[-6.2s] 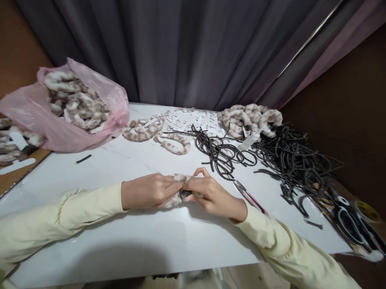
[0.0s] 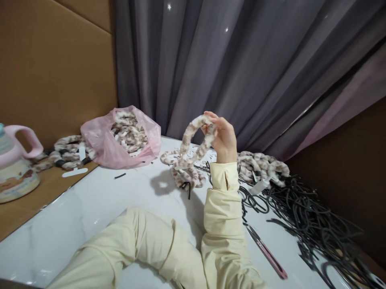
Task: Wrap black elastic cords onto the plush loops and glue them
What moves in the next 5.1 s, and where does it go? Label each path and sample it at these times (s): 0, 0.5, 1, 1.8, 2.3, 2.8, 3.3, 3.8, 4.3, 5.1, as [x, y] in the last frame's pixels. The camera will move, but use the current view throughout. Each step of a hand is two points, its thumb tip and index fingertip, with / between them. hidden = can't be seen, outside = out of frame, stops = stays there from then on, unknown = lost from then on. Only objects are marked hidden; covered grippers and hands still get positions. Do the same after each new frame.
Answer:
brown and white plush loop: [198, 140] [209, 137] [162, 217] [181, 218] [183, 213] [184, 208] [181, 208] [170, 206] [195, 185] [193, 202]
black elastic cord: hidden hidden hidden hidden hidden [239, 178] [251, 159] [303, 228] [294, 227] [213, 179]
pink-handled thread snips: [265, 250] [265, 250] [265, 250] [260, 241] [270, 242] [279, 243] [288, 243] stops
right hand: [210, 118]/[207, 114] [226, 112]/[224, 108] [161, 278]/[168, 278] [263, 261]/[252, 239] unknown

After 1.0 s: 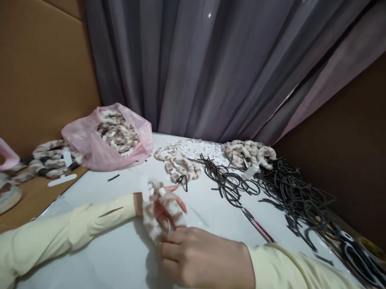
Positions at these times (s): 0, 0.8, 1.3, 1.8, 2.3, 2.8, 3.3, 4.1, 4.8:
brown and white plush loop: [162, 212] [180, 210] [181, 205] [182, 201] [179, 201] [168, 201] [191, 178] [190, 194] [195, 193]
black elastic cord: hidden hidden hidden [231, 166] [241, 147] [289, 203] [281, 203] [207, 169] [207, 175]
pink-handled thread snips: [258, 226] [253, 221] [262, 221] [270, 221] [277, 221] stops
left hand: [179, 185]/[186, 208] [176, 193]/[175, 200] unknown
right hand: [166, 268]/[172, 267] [257, 237]/[246, 219] unknown

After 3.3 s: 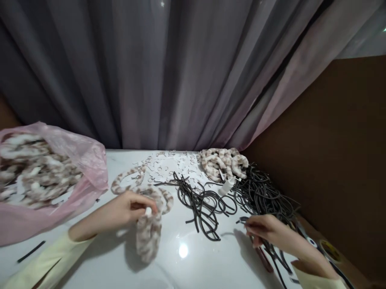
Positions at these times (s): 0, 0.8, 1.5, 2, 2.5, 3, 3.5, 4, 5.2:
brown and white plush loop: [148, 234] [152, 250] [157, 248] [158, 247] [159, 246] [161, 249] [162, 247] [163, 215] [166, 219]
black elastic cord: [256, 234] [173, 210] [175, 213] [177, 214] [176, 213] [173, 217] [169, 211] [167, 206] [169, 216]
left hand: [148, 213]/[156, 213] [169, 205]/[167, 221] [168, 214]/[162, 219] [169, 215]/[165, 217] [171, 215]/[167, 218] [165, 227]/[169, 230] [165, 221]/[171, 224] [164, 205]/[159, 202] [154, 223]/[164, 221]
right hand: [244, 228]/[250, 237] [170, 210]/[173, 215] [173, 215]/[168, 217] [172, 216]/[170, 225] [176, 214]/[165, 217] [178, 210]/[170, 217] [173, 207]/[164, 208] [173, 211]/[161, 208] [178, 212]/[176, 219]

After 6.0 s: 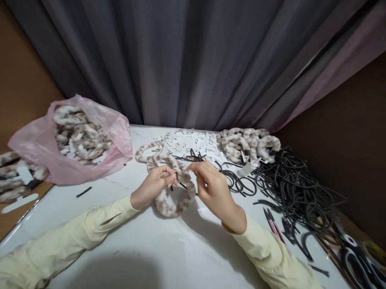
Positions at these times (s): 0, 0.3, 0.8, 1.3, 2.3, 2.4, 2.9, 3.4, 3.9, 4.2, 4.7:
brown and white plush loop: [175, 193] [173, 191] [173, 186] [175, 193] [180, 212] [180, 207] [178, 200] [171, 191] [174, 182] [174, 178] [172, 190]
black elastic cord: [181, 184] [177, 179] [177, 185] [177, 188] [184, 191] [184, 190] [184, 187] [176, 177] [178, 177] [175, 177] [180, 182]
left hand: [177, 178]/[175, 176] [173, 182]/[170, 176] [164, 179]/[172, 170] [162, 186]/[175, 181] [169, 197]/[181, 199] [166, 199]/[181, 199] [167, 191]/[182, 187] [174, 182]/[169, 177] [163, 180]/[175, 173] [159, 177]/[172, 175] [162, 185]/[177, 184]
right hand: [199, 176]/[185, 171] [181, 190]/[171, 175] [176, 186]/[184, 198] [194, 210]/[191, 213] [189, 180]/[192, 186] [186, 181]/[192, 188] [183, 176]/[184, 182] [180, 187]/[171, 186] [174, 183]/[177, 199] [174, 186]/[183, 204] [195, 186]/[188, 193]

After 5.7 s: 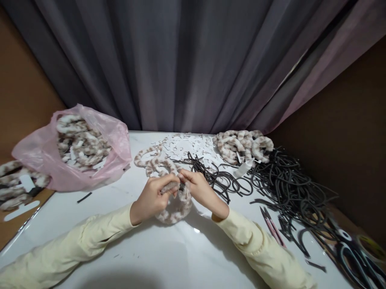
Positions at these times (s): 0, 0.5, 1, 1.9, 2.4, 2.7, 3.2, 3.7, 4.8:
brown and white plush loop: [174, 201] [171, 199] [168, 186] [175, 182] [179, 193] [180, 199] [183, 191] [174, 182] [175, 180]
black elastic cord: [182, 185] [176, 181] [172, 175] [183, 172] [187, 179] [189, 186] [188, 172] [176, 167] [178, 169]
left hand: [172, 187]/[178, 189] [171, 181]/[175, 180] [172, 173]/[165, 175] [173, 174]/[184, 167] [175, 183]/[187, 179] [175, 188]/[192, 183] [180, 175]/[185, 173] [176, 169]/[172, 171] [181, 173]/[173, 172]
right hand: [180, 177]/[187, 184] [181, 171]/[179, 172] [171, 183]/[165, 176] [192, 184]/[185, 183] [192, 176]/[196, 180] [188, 178]/[195, 182] [195, 162]/[193, 165] [182, 182]/[174, 178] [182, 176]/[181, 179]

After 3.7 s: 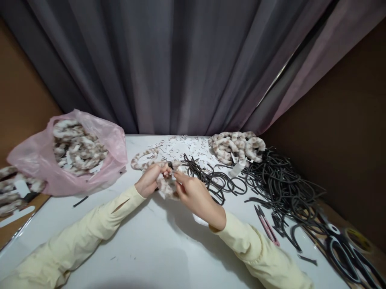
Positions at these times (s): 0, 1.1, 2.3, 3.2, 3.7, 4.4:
brown and white plush loop: [170, 182] [171, 181] [173, 188] [183, 189] [173, 185] [176, 187]
black elastic cord: [171, 168] [174, 170] [182, 177] [182, 173] [181, 171] hidden
left hand: [172, 170]/[168, 172] [176, 173]/[169, 173] [169, 180]/[181, 177] [170, 188]/[190, 185] [168, 174]/[176, 169] [172, 178]/[177, 174]
right hand: [178, 183]/[170, 179] [177, 177]/[177, 180] [188, 172]/[182, 175] [180, 174]/[189, 181] [180, 177]/[180, 172] [182, 176]/[178, 176]

